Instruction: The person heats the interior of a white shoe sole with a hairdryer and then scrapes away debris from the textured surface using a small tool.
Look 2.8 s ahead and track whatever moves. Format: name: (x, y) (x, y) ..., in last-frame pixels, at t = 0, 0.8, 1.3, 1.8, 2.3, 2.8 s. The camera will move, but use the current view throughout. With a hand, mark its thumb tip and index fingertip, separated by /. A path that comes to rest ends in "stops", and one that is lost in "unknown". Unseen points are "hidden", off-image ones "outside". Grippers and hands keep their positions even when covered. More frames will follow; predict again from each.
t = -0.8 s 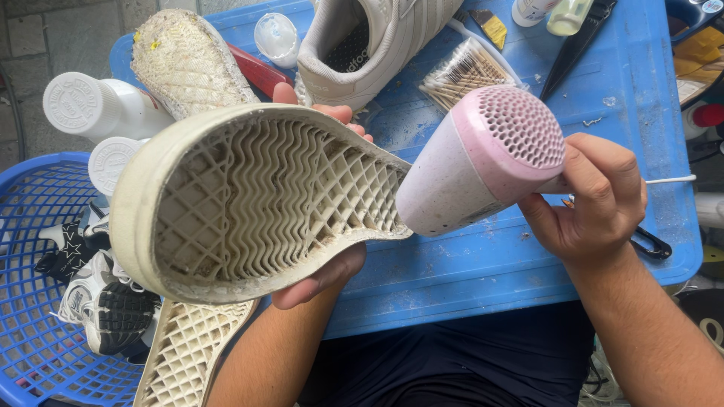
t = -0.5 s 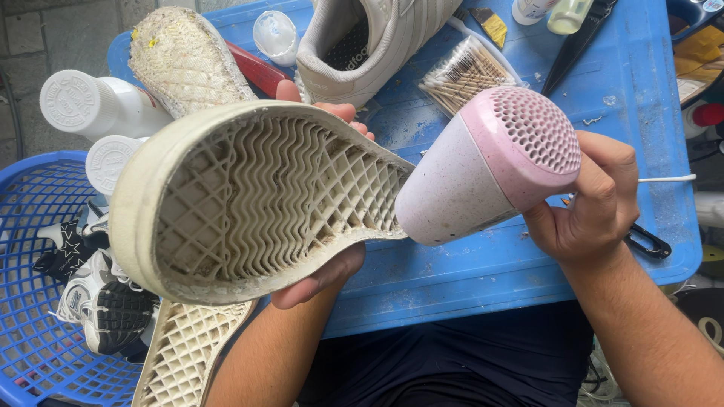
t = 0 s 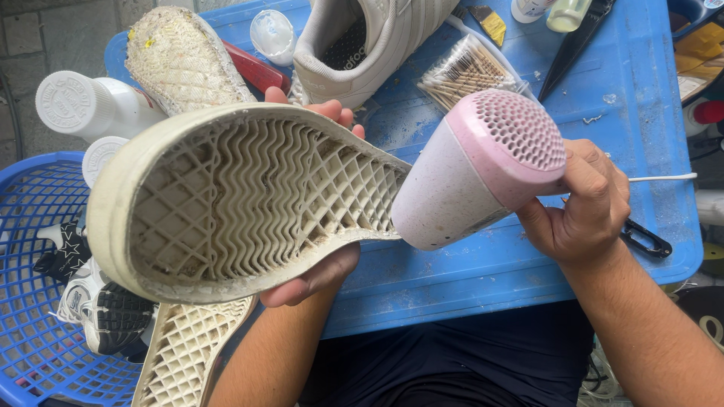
off-white rubber shoe sole: (249, 200) (245, 198) (238, 192) (239, 199) (240, 199) (271, 199)
pink hairdryer: (483, 167) (493, 165) (471, 174) (475, 160) (499, 145) (485, 153)
left hand: (254, 304)/(267, 105) (253, 304)/(265, 96) (257, 302)/(240, 109) (257, 307)/(228, 120) (247, 312)/(295, 125) (256, 310)/(264, 104)
right hand: (497, 187)/(550, 157) (505, 182)/(544, 160) (497, 195)/(541, 170) (503, 174)/(557, 149) (519, 165)/(588, 144) (514, 166)/(579, 139)

